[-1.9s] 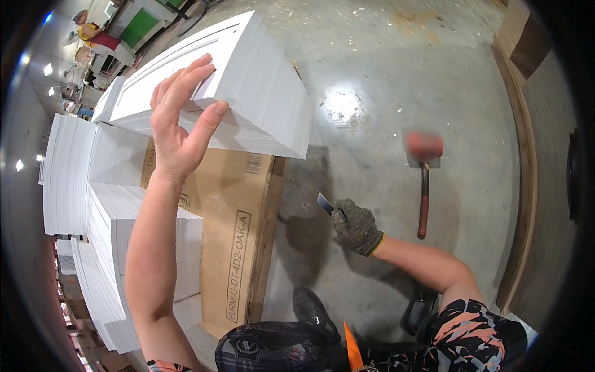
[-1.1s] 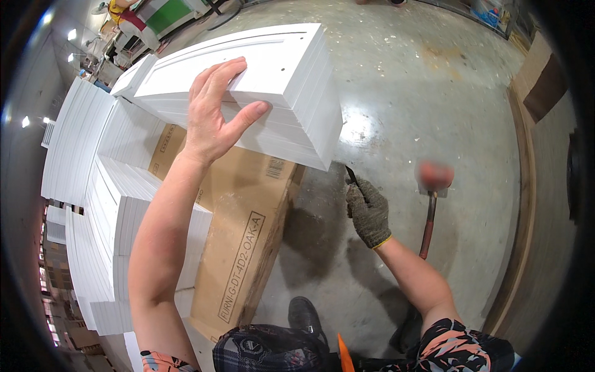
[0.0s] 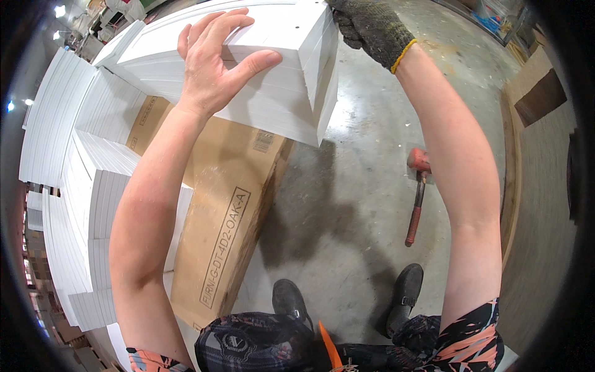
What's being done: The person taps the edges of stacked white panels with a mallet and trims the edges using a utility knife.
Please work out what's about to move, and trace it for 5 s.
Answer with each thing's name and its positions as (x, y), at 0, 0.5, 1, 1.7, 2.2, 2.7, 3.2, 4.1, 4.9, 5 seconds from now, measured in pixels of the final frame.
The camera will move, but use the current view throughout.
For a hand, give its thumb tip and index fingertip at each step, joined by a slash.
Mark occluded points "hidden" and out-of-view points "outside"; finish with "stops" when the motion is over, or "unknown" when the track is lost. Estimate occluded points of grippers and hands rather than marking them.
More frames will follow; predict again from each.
yellow and black utility knife: hidden hidden hidden (350, 146) (328, 146) (325, 142) (321, 144) (314, 147) (310, 147) (304, 132)
left hand: (273, 60)/(252, 24) (276, 63)/(249, 25) (275, 64)/(247, 26) (267, 16)/outside (252, 25)/(282, 1) (257, 19)/outside (258, 18)/outside outside outside outside
right hand: outside/(338, 11) outside/(334, 16) outside/(334, 19) (343, 158)/(343, 153) (308, 162)/(319, 149) (271, 149)/(283, 132) (228, 102)/(257, 86) (336, 157)/(334, 149) (335, 149)/(331, 141) (335, 134)/(335, 125)

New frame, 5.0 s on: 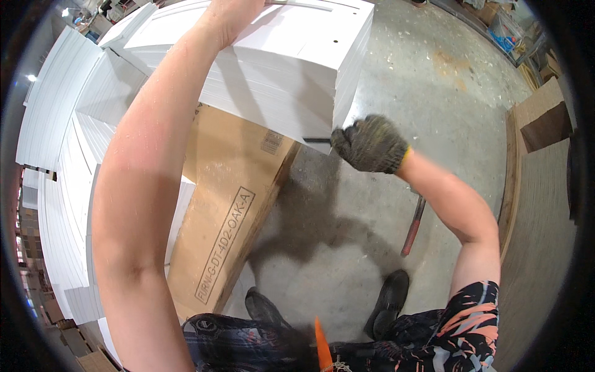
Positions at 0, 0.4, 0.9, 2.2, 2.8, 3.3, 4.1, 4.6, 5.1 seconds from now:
yellow and black utility knife: (320, 141) (316, 145) hidden (314, 122) (284, 182) (323, 233) stops
white grooved panel: (265, 26) (265, 26) (265, 26) (265, 26) (265, 26) (265, 26) (245, 16) (226, 20) (214, 21)
left hand: outside outside outside outside outside (280, 18)/outside (311, 66)/(298, 33) (298, 53)/(297, 29) (296, 49)/(295, 26)
right hand: (348, 143)/(348, 134) (339, 148)/(339, 137) (357, 82)/(341, 54) (348, 122)/(344, 103) (324, 175)/(314, 165) (351, 126)/(355, 123) (348, 8)/(343, 6) (345, 5)/(341, 4) (348, 1)/(343, 8)

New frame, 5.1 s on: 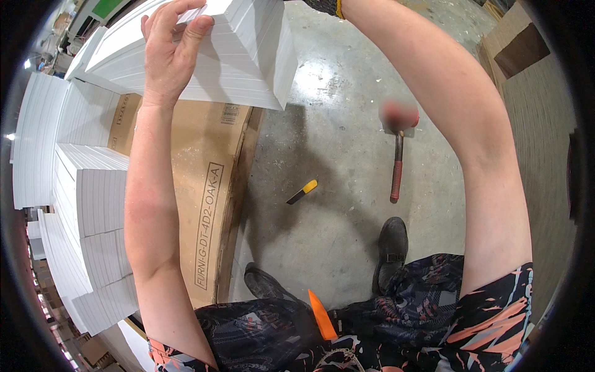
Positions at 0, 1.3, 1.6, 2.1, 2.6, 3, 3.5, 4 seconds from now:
white grooved panel: (144, 23) (154, 18) (159, 16) (165, 15) (161, 14) (162, 14) (160, 13) (169, 13)
left hand: (206, 20)/(203, 3) (243, 22)/outside (228, 28)/(208, 5) (233, 34)/(215, 8) (226, 29)/(217, 9) (227, 38)/(219, 7) (221, 41)/(210, 10) (217, 39)/(208, 13)

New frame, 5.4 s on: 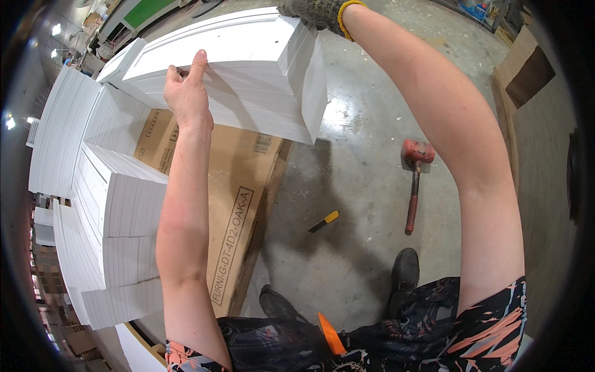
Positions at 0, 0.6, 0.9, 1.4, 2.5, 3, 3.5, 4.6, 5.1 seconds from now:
white grooved panel: (209, 42) (211, 40) (210, 40) (214, 37) (214, 37) (214, 36) (214, 36) (226, 32) (221, 35)
left hand: (203, 50)/(196, 70) (205, 53)/(177, 69) (205, 54)/(175, 70) (261, 75)/(194, 46) (266, 72)/(186, 47) (262, 70)/(185, 48) (263, 73)/(183, 50) (262, 77)/(242, 33) (247, 75)/(245, 40)
right hand: (286, 3)/(284, 4) (291, 3)/(290, 5) (295, 6)/(293, 7) (307, 13)/(305, 15) (312, 15)/(310, 17) (311, 14)/(309, 19) (307, 10)/(309, 19) (373, 85)/(382, 90) (295, 15)/(299, 6)

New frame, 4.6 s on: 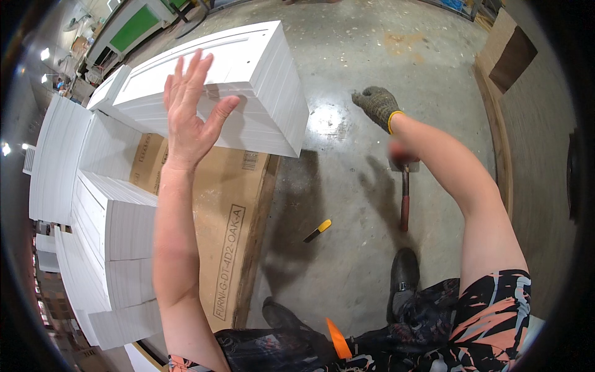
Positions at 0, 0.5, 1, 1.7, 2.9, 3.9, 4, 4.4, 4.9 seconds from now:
red rubber mallet: (405, 172) (405, 172) (405, 172) (405, 172) (393, 165) (312, 109) (312, 109) (315, 107) (317, 98)
left hand: (235, 100)/(212, 60) (222, 99)/(217, 66) (228, 98)/(218, 66) (230, 97)/(218, 66) (233, 105)/(222, 65) stops
right hand: (349, 92)/(359, 95) (263, 34)/(268, 23) (258, 38)/(265, 23) (268, 32)/(275, 22) (382, 161)/(386, 161) (301, 115)/(304, 106) (301, 115)/(304, 104) (298, 115)/(305, 103) (301, 106)/(306, 96)

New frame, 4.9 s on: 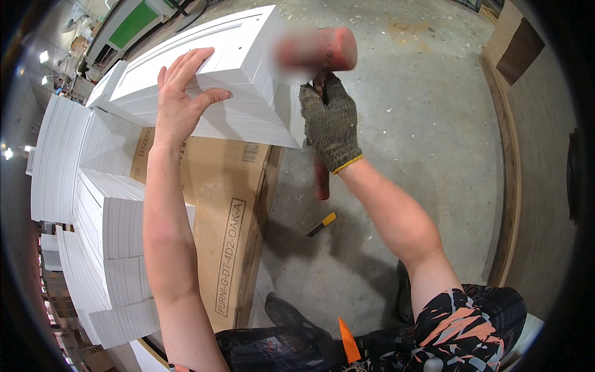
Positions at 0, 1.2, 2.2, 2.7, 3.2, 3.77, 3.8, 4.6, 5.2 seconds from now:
red rubber mallet: (319, 79) (222, 138) (190, 99) (203, 96) (277, 108) (318, 124) (320, 126) (324, 147) (327, 158)
left hand: (230, 95)/(216, 52) (208, 92)/(214, 51) (215, 95)/(214, 50) (215, 93)/(215, 51) unknown
right hand: (305, 92)/(310, 82) (261, 147)/(254, 118) (299, 96)/(301, 94) (301, 103)/(305, 100) (304, 126)/(306, 122) (321, 133)/(316, 137) (319, 135)/(315, 140) (324, 149)/(319, 160) (325, 159)/(317, 171)

